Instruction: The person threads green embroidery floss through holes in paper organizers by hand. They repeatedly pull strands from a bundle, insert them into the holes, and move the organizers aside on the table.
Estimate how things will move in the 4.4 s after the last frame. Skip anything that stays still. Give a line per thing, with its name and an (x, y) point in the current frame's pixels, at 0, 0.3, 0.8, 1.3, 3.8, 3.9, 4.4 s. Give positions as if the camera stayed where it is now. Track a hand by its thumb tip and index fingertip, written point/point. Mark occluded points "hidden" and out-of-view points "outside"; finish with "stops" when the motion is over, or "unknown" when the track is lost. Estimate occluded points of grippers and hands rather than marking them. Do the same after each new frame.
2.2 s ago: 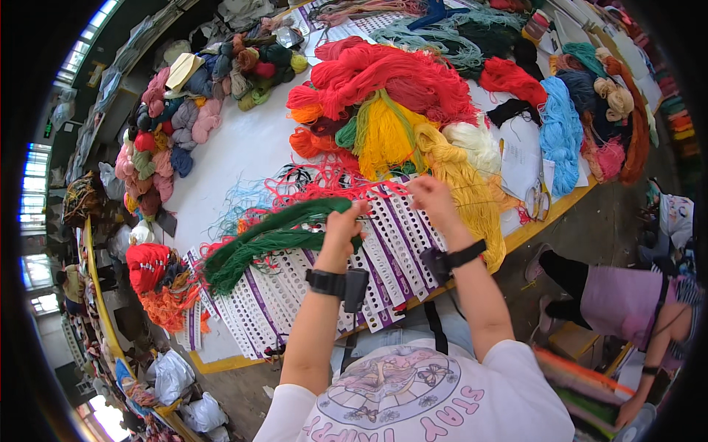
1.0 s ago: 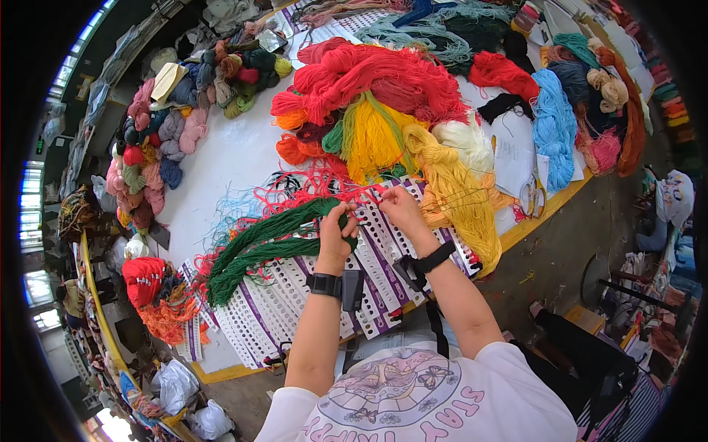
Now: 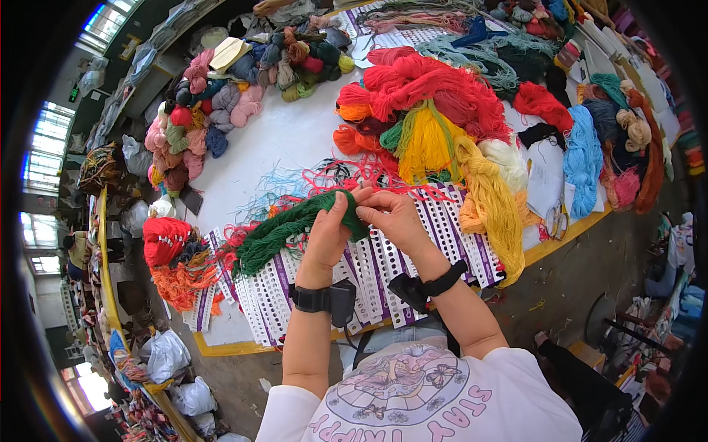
dark green floss bundle: (290, 224) (292, 225) (256, 206) (328, 210) (340, 202) (333, 208) (339, 207)
left hand: (336, 190)/(366, 188) (344, 193)/(374, 193) (286, 177)/(296, 176) (424, 207)/(425, 210) (420, 206)/(421, 212) (427, 209)/(426, 215) (430, 210)/(423, 217)
right hand: (360, 213)/(356, 205) (364, 212)/(363, 207) (617, 205)/(619, 201) (434, 205)/(434, 195) (522, 193)/(522, 187) (489, 198)/(487, 193) (442, 198)/(442, 188)

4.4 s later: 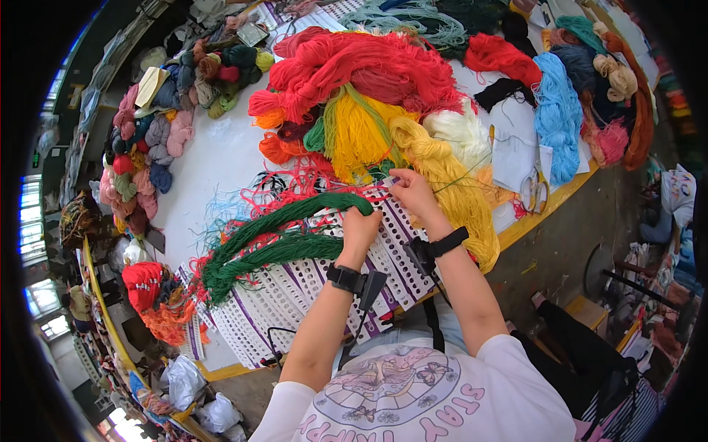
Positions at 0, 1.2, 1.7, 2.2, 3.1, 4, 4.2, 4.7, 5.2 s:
dark green floss bundle: (279, 227) (276, 226) (264, 233) (271, 232) (272, 228) (227, 260) (225, 262) (199, 239) (245, 260)
left hand: (378, 207)/(372, 215) (366, 206)/(370, 211) (310, 203)/(325, 207) (350, 208)/(360, 208) (352, 189)/(357, 192) (274, 184)/(286, 185) (270, 186)/(285, 189) (223, 204)/(246, 196) (302, 209)/(334, 202)
right hand: (390, 192)/(388, 180) (385, 198)/(384, 177) (387, 205)/(383, 190) (384, 197)/(379, 178) (391, 192)/(394, 179) (380, 214)/(387, 177) (343, 235)/(351, 188) (352, 229)/(355, 212) (335, 226)/(333, 224)

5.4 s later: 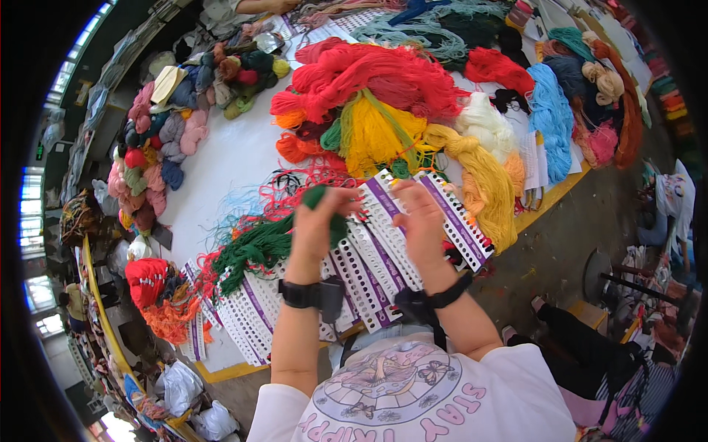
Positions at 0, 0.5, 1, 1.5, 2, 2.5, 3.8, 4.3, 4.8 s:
dark green floss bundle: (269, 238) (307, 211) (310, 215) (309, 210) (305, 220) (304, 217) (300, 216) (297, 217) (238, 225)
white and purple paper organizer: (454, 219) (442, 213) (441, 228) (447, 222) (439, 224) (447, 218) (452, 197) stops
left hand: (325, 186)/(341, 188) (408, 197)/(413, 200) (404, 210)/(402, 209) (410, 202)/(407, 202) (401, 222)/(397, 218) (405, 214)/(403, 212) (396, 205)/(395, 207) (400, 214)/(399, 214) (176, 201)/(179, 200)
right hand: (423, 195)/(422, 189) (451, 181)/(447, 179) (444, 203)/(444, 202) (449, 193)/(450, 188) (435, 205)/(438, 202) (449, 195)/(450, 195) (398, 199)/(398, 196) (405, 195)/(403, 190) (444, 193)/(451, 180)

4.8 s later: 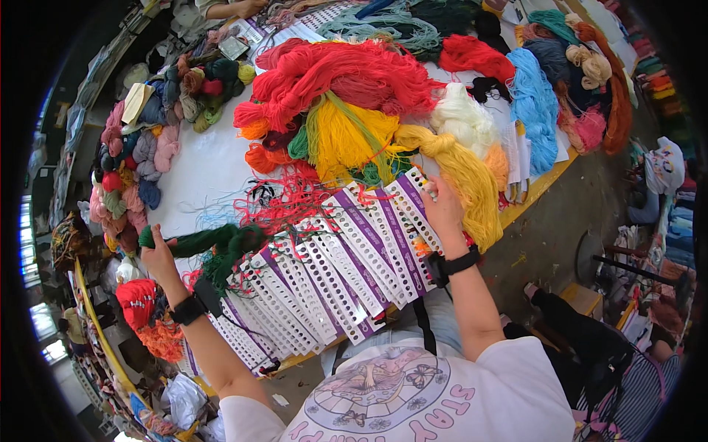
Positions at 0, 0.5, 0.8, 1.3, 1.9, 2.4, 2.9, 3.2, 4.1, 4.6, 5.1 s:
dark green floss bundle: (216, 243) (250, 235) (258, 237) (255, 237) (275, 224) (279, 221) (277, 221) (278, 221) (281, 219) (279, 219) (227, 229)
left hand: (152, 226)/(155, 224) (313, 205)/(340, 198) (329, 214)/(354, 207) (327, 216)/(338, 208) (375, 202)/(380, 202) (386, 199)/(386, 202) (372, 199)/(372, 199) (381, 202)/(378, 202) (388, 195)/(389, 197) (380, 191)/(385, 194) (152, 200)/(157, 201)
right hand: (424, 194)/(430, 180) (415, 206)/(417, 190) (349, 232)/(349, 226) (391, 212)/(385, 207) (397, 197)/(395, 189) (393, 197)/(395, 185) (392, 196)/(396, 184) (396, 197)/(394, 189) (399, 198)/(397, 194) (403, 196)/(401, 191) (394, 187)/(397, 178)

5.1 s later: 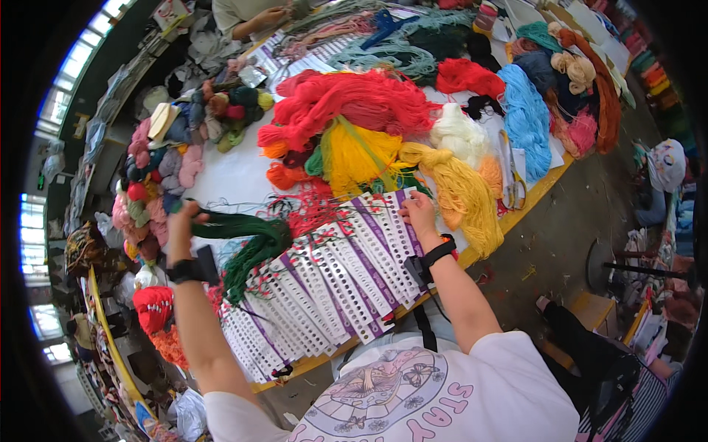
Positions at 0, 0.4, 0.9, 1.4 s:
dark green floss bundle: (252, 234) (112, 280) (197, 302) (254, 306)
left hand: (186, 202)/(190, 204) (94, 210)/(115, 198) (194, 300)/(225, 321) (251, 350)/(251, 353)
right hand: (403, 201)/(406, 194) (354, 186)/(358, 150) (195, 278)/(199, 279) (278, 275)/(265, 266)

